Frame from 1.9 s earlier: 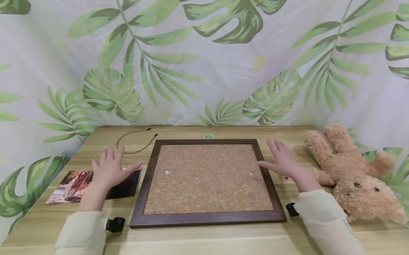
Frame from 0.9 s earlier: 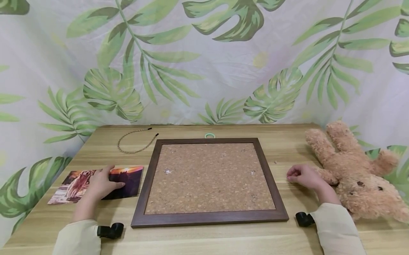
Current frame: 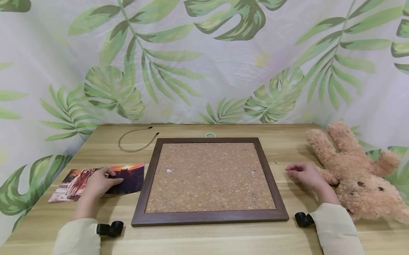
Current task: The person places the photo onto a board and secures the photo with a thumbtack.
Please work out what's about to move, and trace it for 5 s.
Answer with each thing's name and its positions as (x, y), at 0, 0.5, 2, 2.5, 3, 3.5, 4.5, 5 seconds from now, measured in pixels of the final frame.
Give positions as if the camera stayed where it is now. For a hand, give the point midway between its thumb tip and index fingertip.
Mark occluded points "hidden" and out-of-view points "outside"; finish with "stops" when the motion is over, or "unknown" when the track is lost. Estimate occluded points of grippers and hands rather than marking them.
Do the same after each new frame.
dark sunset photo: (125, 179) (123, 163) (235, 151) (241, 156) stops
pink thumbtack: (286, 170) (291, 158) (257, 137) (254, 138) (248, 143) (247, 146) (240, 146) (239, 147)
left hand: (113, 177) (108, 161) (217, 148) (225, 153) (226, 155) stops
right hand: (279, 170) (283, 158) (249, 137) (246, 139) (239, 144) (238, 146) (231, 146) (230, 146)

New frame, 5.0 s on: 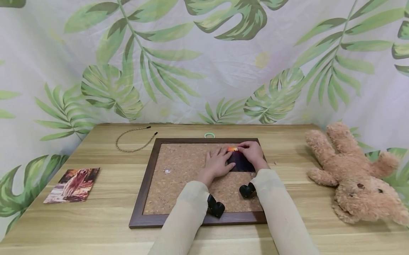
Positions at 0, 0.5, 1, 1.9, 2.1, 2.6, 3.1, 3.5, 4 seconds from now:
right hand: (230, 146) (230, 146) (230, 147) (230, 148) (230, 149) (230, 147) (230, 148) (232, 142) (243, 130)

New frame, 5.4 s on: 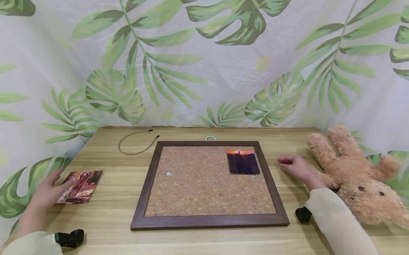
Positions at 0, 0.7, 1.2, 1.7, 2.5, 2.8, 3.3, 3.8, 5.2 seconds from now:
golden dog photo: (79, 187) (82, 185) (92, 176) (102, 166) (164, 152) (177, 157) (178, 161) stops
small pale pink thumbtack: (277, 164) (276, 165) (281, 162) (280, 154) (243, 139) (226, 143) (205, 150) (187, 163) (186, 163)
left hand: (63, 171) (68, 181) unknown
right hand: (270, 162) (267, 164) (273, 160) (272, 152) (235, 138) (219, 142) (198, 151) (181, 163) (180, 164)

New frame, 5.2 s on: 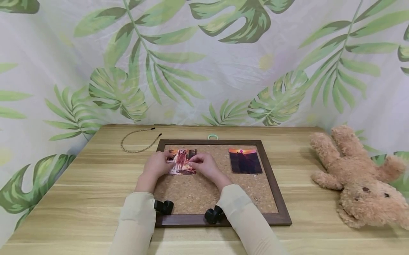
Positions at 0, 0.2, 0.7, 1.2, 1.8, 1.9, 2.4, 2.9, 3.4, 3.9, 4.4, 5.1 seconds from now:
small pale pink thumbtack: (189, 161) (189, 161) (187, 162) (185, 148) stops
right hand: (182, 162) (182, 162) (181, 163) (178, 150) stops

